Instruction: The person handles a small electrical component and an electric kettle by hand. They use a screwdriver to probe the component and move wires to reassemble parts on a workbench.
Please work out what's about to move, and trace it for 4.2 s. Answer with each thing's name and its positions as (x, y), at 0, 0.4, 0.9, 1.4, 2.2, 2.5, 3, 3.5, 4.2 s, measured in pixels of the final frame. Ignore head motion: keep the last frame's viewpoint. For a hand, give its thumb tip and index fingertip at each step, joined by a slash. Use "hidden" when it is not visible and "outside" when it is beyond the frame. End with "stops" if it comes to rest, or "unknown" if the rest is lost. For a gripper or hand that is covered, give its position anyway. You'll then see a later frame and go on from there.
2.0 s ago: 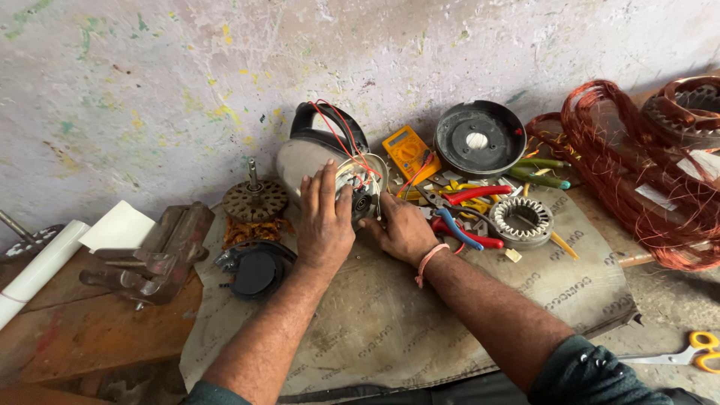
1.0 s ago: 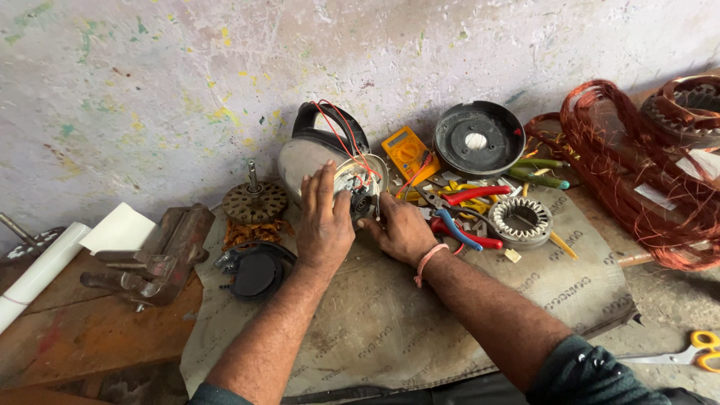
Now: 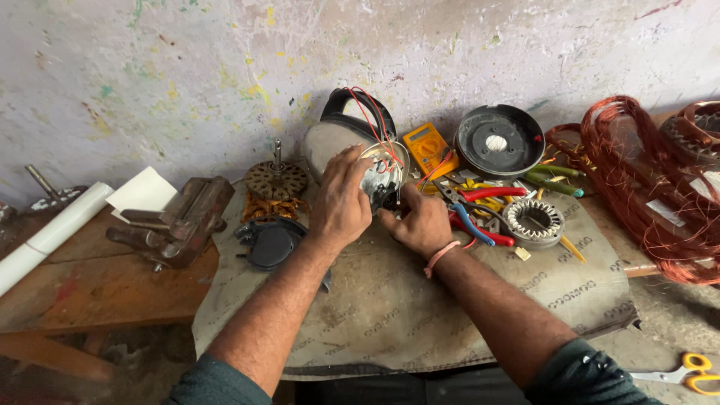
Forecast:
black and silver kettle thermostat: (386, 198) (370, 217) (370, 224) (392, 208) (421, 190) stops
left hand: (356, 187)/(367, 159) (376, 223)/(355, 217) (361, 241)/(359, 233) (385, 226)/(381, 200) (424, 203)/(406, 167) (424, 201)/(405, 164) (422, 201)/(404, 166) (419, 201)/(401, 168) (417, 201)/(403, 171)
right hand: (381, 213)/(403, 203) (379, 231)/(380, 216) (398, 224)/(393, 215) (405, 224)/(396, 190) (436, 199)/(432, 174) (442, 199)/(439, 175) (439, 199)/(436, 175) (439, 201)/(439, 177) (439, 204)/(442, 181)

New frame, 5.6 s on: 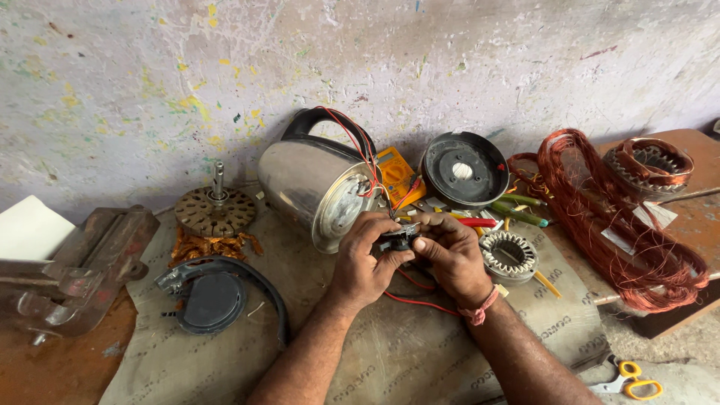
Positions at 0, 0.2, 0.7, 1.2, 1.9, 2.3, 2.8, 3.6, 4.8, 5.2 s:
left hand: (413, 253)/(396, 227) (413, 252)/(397, 227) (409, 251)/(392, 210) (404, 250)/(403, 226) (403, 252)/(399, 224) (395, 254)/(397, 224) (393, 242)/(403, 224) (388, 247)/(408, 227) (383, 246)/(406, 231) (380, 245)/(403, 231)
right hand: (420, 241)/(417, 219) (419, 242)/(415, 220) (416, 249)/(425, 223) (417, 250)/(427, 226) (413, 251)/(426, 217) (407, 254)/(415, 225) (396, 263)/(412, 237) (397, 268)/(413, 242) stops

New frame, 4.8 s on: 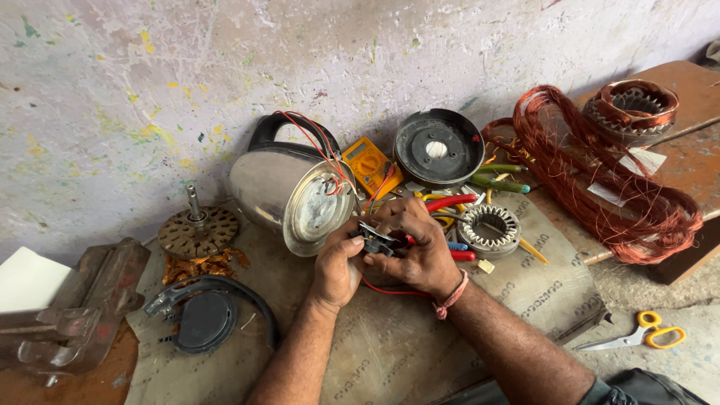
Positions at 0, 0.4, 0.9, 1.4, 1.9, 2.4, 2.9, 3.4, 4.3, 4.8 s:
left hand: (354, 241)/(378, 221) (352, 241)/(377, 221) (348, 236)/(372, 216) (378, 246)/(368, 215) (388, 252)/(372, 219) (390, 255)/(378, 225) (368, 240)/(363, 205) (370, 243)/(365, 202) (369, 242)/(369, 202) (371, 242)/(372, 201)
right hand: (367, 263)/(382, 232) (367, 263)/(382, 235) (362, 263)/(380, 230) (375, 247)/(382, 219) (382, 245)/(387, 222) (382, 247)/(388, 228) (380, 246)/(388, 220) (380, 252)/(385, 225) (372, 254)/(386, 227) (374, 257)/(386, 231)

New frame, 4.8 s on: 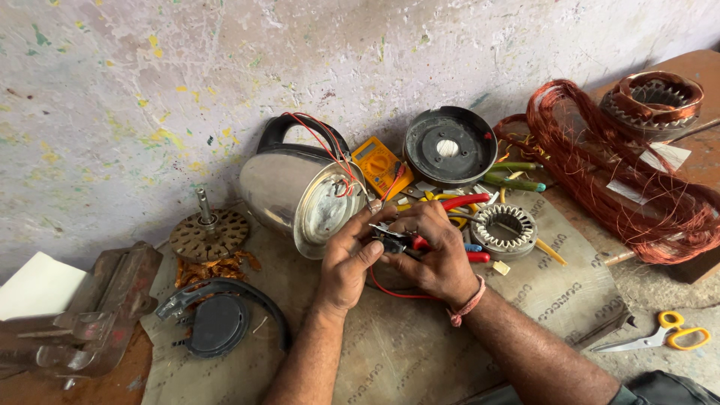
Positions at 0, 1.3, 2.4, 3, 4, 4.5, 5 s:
black and silver kettle thermostat: (390, 240) (377, 235) (357, 246) (359, 246) (366, 251) (358, 253) (360, 256)
yellow-handled screwdriver: hidden hidden hidden (490, 292) (437, 272) (427, 275) (433, 275)
left hand: (380, 244)/(381, 202) (367, 248)/(366, 213) (373, 263)/(358, 229) (375, 263)/(361, 234) (380, 268)/(369, 235) (380, 262)/(369, 238) (382, 264)/(372, 245)
right hand: (384, 260)/(396, 233) (471, 259)/(474, 237) (419, 195)/(415, 189) (429, 291)/(449, 282) (398, 281)/(402, 264) (400, 283)/(396, 269) (408, 283)/(399, 272)

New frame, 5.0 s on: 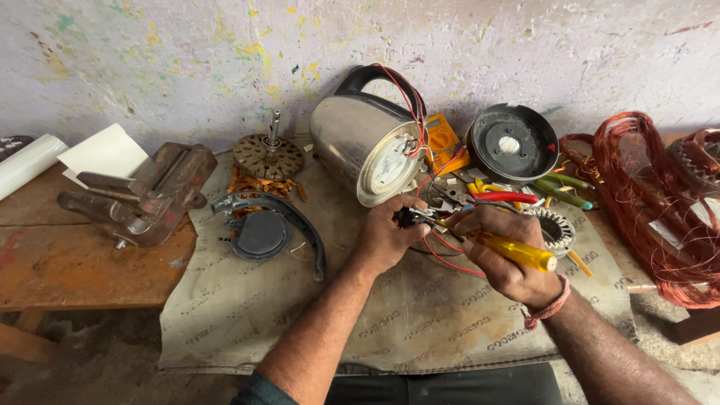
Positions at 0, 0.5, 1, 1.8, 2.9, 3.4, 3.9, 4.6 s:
black and silver kettle thermostat: (409, 217) (410, 217) (414, 213) (409, 214) (413, 205) (417, 210) (423, 216) (432, 218)
yellow-handled screwdriver: (495, 244) (498, 238) (500, 248) (506, 245) (645, 279) (506, 250) (480, 230) (528, 172)
left hand: (429, 230)/(424, 210) (428, 230)/(423, 211) (429, 227)/(425, 193) (425, 227)/(405, 172) (423, 223)/(412, 176) (428, 232)/(421, 192) (428, 233)/(428, 200) (436, 238)/(447, 188)
right hand: (469, 244)/(461, 234) (470, 244)/(456, 231) (472, 245)/(465, 233) (471, 238)/(465, 240) (581, 240)/(567, 219) (489, 241)/(482, 217) (475, 223)/(462, 203) (431, 237)/(437, 211)

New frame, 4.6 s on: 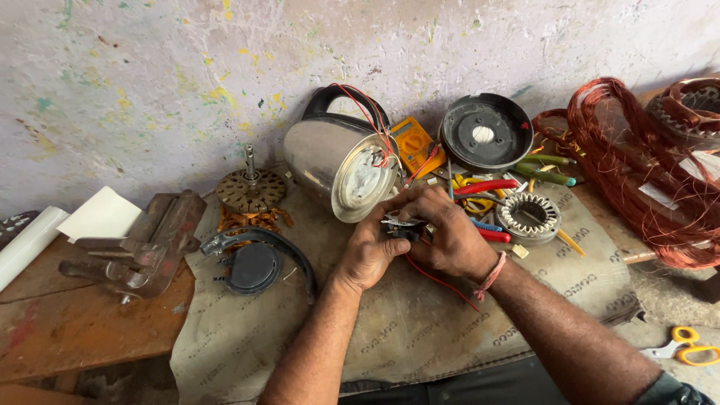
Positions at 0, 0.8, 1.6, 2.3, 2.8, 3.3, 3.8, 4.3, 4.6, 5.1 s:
black and silver kettle thermostat: (403, 226) (402, 229) (398, 236) (390, 227) (393, 224) (401, 223) (408, 229) (390, 219) (389, 221) (392, 225)
yellow-handled screwdriver: (451, 186) (451, 186) (451, 186) (451, 186) (451, 186) (451, 186) (451, 186) (456, 235) (511, 224) (478, 252)
left hand: (406, 247)/(414, 193) (404, 246)/(409, 197) (391, 251)/(411, 195) (388, 244)/(399, 205) (390, 255)/(395, 194) (397, 257)/(403, 191) (405, 262)/(411, 197) (403, 232)/(395, 204) (405, 236)/(395, 207) (409, 242)/(399, 213)
right hand: (406, 244)/(405, 219) (408, 245)/(402, 223) (400, 254)/(392, 226) (402, 244)/(397, 207) (404, 245)/(417, 209) (413, 245)/(429, 208) (423, 248)/(436, 215) (468, 242)/(441, 225) (488, 236)/(475, 212) (460, 258)/(469, 242)

